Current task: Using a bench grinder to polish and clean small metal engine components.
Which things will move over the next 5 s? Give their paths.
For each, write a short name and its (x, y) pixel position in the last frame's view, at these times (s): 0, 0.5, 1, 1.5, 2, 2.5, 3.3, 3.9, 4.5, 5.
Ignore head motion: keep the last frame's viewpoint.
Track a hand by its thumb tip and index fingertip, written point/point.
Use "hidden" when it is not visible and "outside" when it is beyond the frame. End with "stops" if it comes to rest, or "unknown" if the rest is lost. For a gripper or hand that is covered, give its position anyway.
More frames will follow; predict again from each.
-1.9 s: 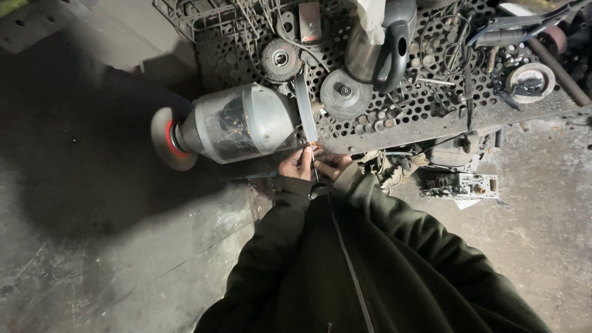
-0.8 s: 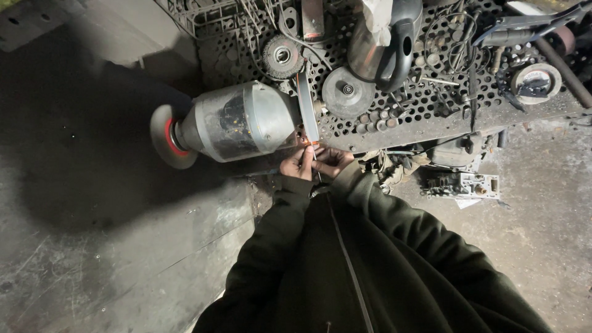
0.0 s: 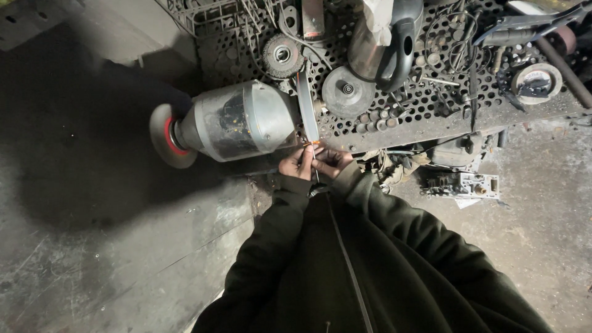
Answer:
thin metal engine valve: (314, 165) (315, 164) (315, 164) (316, 164) (315, 165) (315, 166) (321, 160) (320, 158) (321, 159) (337, 198)
left hand: (310, 148)/(315, 146) (310, 147)/(314, 145) (310, 147)/(315, 146) (310, 148)/(314, 146) (310, 148)/(313, 146) (310, 148)/(313, 146) (317, 156)/(319, 152) (317, 153)/(319, 148) (315, 155)/(316, 153) (330, 181)/(339, 173)
right hand: (314, 163)/(312, 164) (317, 162)/(311, 161) (316, 163)/(312, 160) (314, 164)/(315, 164) (312, 164)/(318, 163) (314, 163)/(313, 164) (319, 164)/(326, 162) (318, 161)/(324, 159) (321, 162)/(318, 160) (340, 199)/(336, 196)

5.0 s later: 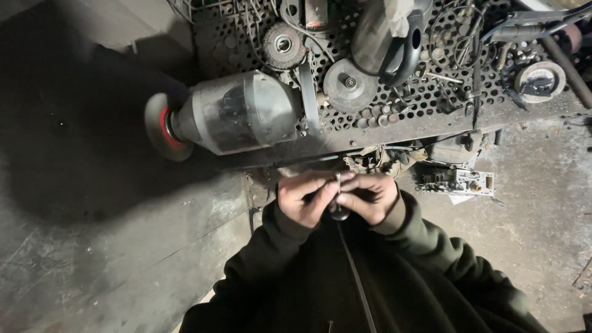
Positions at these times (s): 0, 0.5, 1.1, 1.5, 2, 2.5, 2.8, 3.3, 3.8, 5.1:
thin metal engine valve: (339, 195) (360, 215) (423, 217) (443, 118) (455, 99) (453, 111) (419, 112) stops
thin metal engine valve: (443, 100) (443, 100) (443, 100) (443, 100) (444, 99) (444, 99) (392, 209) (304, 181) (298, 163) (298, 162)
left hand: (332, 179)/(342, 171) (357, 202)/(367, 193) (332, 172)/(333, 169) (342, 185)/(347, 203) (343, 193)/(347, 208) (354, 195)/(359, 200) (353, 186)/(354, 171) (308, 162)/(308, 165) (293, 149)/(298, 147) (293, 145)/(299, 142)
right hand: (341, 197)/(336, 194) (354, 220)/(365, 215) (407, 215)/(414, 203) (428, 116)/(435, 113) (449, 92)/(454, 99) (444, 116)/(452, 108) (390, 205)/(389, 202) (308, 183)/(300, 181) (305, 165)/(302, 164) (303, 162)/(297, 162)

